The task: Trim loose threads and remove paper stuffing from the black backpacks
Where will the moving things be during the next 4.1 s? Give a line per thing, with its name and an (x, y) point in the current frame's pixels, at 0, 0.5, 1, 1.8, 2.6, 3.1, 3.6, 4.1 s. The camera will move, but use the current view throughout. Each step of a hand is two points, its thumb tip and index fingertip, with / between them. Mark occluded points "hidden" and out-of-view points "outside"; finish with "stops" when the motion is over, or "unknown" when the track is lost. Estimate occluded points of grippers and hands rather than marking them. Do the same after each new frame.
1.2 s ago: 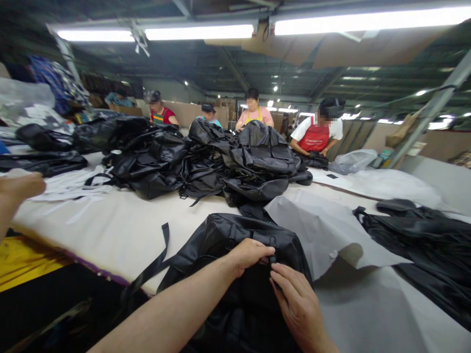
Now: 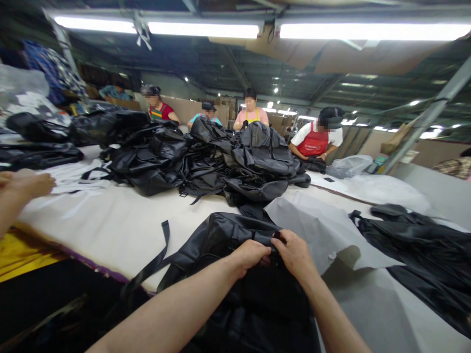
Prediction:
left hand: (277, 252)/(275, 257) (273, 257)/(274, 258) (274, 264)/(276, 260) (277, 252)/(274, 257) (274, 259)/(272, 261) (269, 261)/(273, 263) (268, 259)/(271, 263) (269, 261)/(266, 264)
right hand: (275, 238)/(274, 241) (277, 243)/(276, 243) (281, 263)/(278, 265) (281, 274)/(273, 270) (274, 244)/(274, 254) (276, 260)/(279, 276) (273, 248)/(275, 261) (273, 248)/(275, 248)

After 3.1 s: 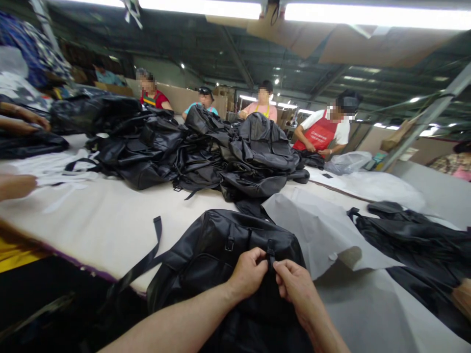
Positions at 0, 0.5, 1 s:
right hand: (274, 262)/(277, 279) (271, 248)/(273, 262) (271, 249)/(273, 249)

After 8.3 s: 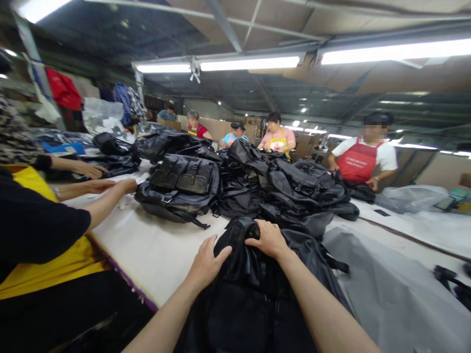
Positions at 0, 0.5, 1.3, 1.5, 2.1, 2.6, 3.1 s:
black backpack with buckled pockets: (261, 292) (272, 303) outside outside (264, 314) (285, 335) (285, 330)
grey stuffing paper sheet: (383, 284) (383, 284) (312, 284) (297, 298) (253, 314) (214, 329) (252, 276)
left hand: (229, 248)/(219, 237) (226, 252)/(225, 243) (316, 323)/(290, 261) (299, 332)/(291, 292) (239, 298)/(246, 271) (229, 273)/(235, 272) (237, 269)/(237, 268)
right hand: (244, 238)/(252, 220) (289, 237)/(293, 220) outside outside unknown

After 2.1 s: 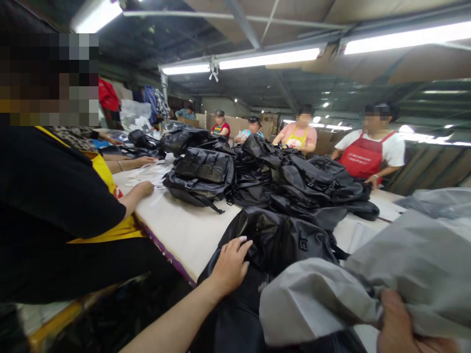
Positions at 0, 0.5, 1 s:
black backpack with buckled pockets: (269, 270) (284, 283) (285, 281)
grey stuffing paper sheet: (260, 280) (227, 285) (261, 254)
left hand: (249, 263)/(256, 244) (241, 242)/(246, 243) (248, 239)/(249, 238)

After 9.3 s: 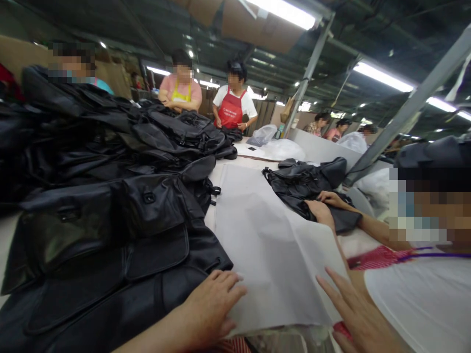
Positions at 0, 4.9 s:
black backpack with buckled pockets: (114, 265) (124, 272)
grey stuffing paper sheet: (272, 250) (218, 229)
left hand: (235, 332)/(250, 295) (152, 235)/(136, 213)
right hand: (338, 314)/(318, 279) (205, 239)/(210, 210)

